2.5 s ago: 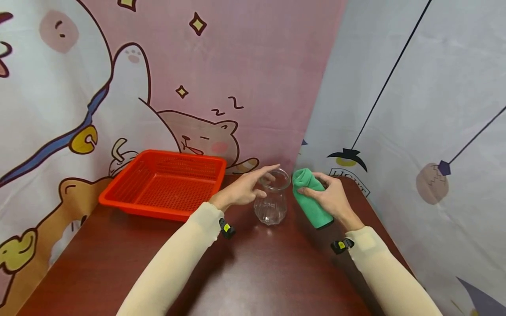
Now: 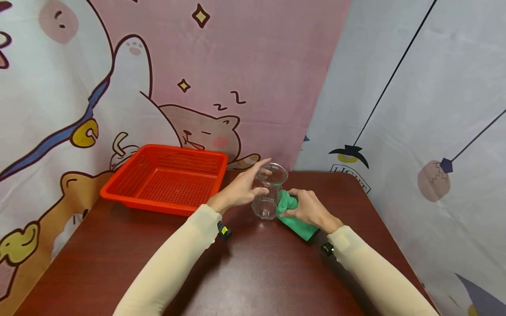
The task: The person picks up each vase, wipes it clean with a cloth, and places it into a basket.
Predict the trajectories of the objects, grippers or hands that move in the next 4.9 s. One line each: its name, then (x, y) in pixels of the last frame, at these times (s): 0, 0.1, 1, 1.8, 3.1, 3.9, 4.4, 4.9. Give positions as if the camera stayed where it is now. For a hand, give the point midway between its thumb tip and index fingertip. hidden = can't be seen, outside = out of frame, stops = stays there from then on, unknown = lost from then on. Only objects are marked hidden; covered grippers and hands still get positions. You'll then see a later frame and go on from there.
green cloth: (295, 217) (295, 218) (294, 220) (292, 219) (290, 207) (285, 197) (281, 201) (281, 202)
right hand: (288, 205) (288, 207) (287, 209) (289, 203) (287, 190) (289, 180) (285, 185) (282, 187)

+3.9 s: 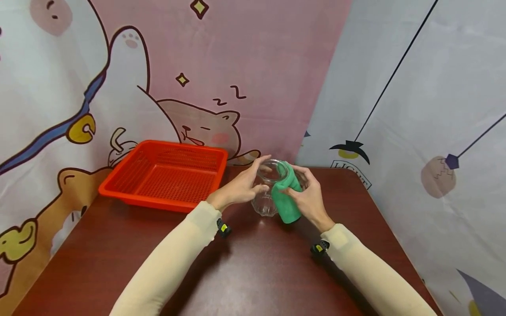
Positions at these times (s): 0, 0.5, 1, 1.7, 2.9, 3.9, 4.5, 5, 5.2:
green cloth: (286, 194) (282, 198) (282, 199) (290, 205) (293, 215) (293, 210) (292, 202) (292, 195) (293, 192)
right hand: (290, 177) (286, 182) (283, 184) (287, 192) (289, 206) (288, 200) (287, 189) (289, 180) (292, 177)

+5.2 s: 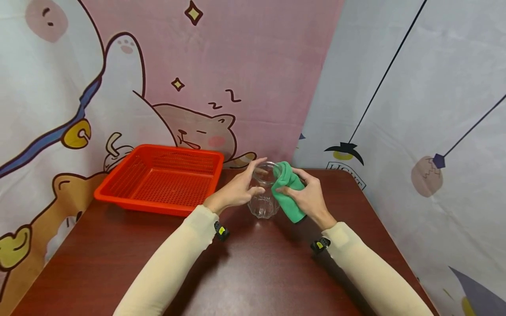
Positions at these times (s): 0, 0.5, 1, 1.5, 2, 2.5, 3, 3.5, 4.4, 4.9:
green cloth: (289, 193) (288, 193) (289, 193) (288, 194) (288, 204) (289, 208) (289, 216) (289, 215) (289, 213) (289, 209)
right hand: (287, 179) (287, 178) (286, 179) (283, 182) (282, 191) (283, 199) (284, 209) (284, 208) (283, 205) (282, 202)

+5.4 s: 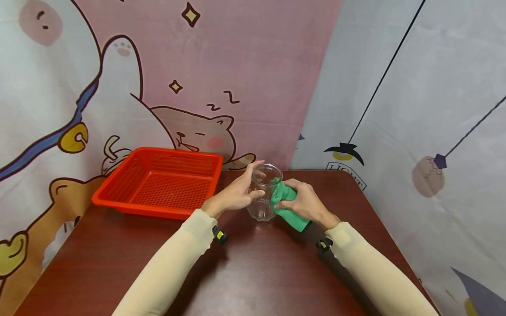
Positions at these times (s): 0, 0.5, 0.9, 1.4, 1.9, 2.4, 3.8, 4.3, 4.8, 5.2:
green cloth: (289, 206) (288, 198) (288, 194) (289, 194) (288, 196) (287, 200) (288, 218) stops
right hand: (281, 197) (281, 188) (282, 184) (283, 184) (282, 186) (280, 188) (283, 210) (283, 210) (283, 208) (283, 205)

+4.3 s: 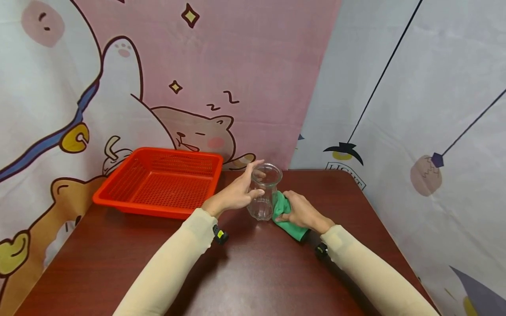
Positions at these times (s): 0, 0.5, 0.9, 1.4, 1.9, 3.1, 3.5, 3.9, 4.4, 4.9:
green cloth: (288, 217) (288, 216) (288, 213) (288, 208) (288, 203) (290, 192) (290, 192) (290, 193) stops
right hand: (282, 209) (283, 207) (283, 205) (280, 198) (280, 192) (284, 181) (283, 182) (282, 184) (282, 186) (282, 188)

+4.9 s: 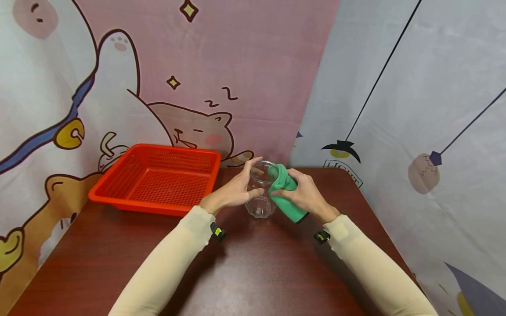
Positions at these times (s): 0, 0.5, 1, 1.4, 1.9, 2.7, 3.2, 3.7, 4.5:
green cloth: (286, 194) (288, 194) (298, 188) (301, 190) (296, 193) (285, 194) (282, 195) (282, 197) (282, 205)
right hand: (280, 186) (282, 184) (293, 178) (296, 179) (289, 178) (279, 179) (276, 183) (273, 188) (273, 197)

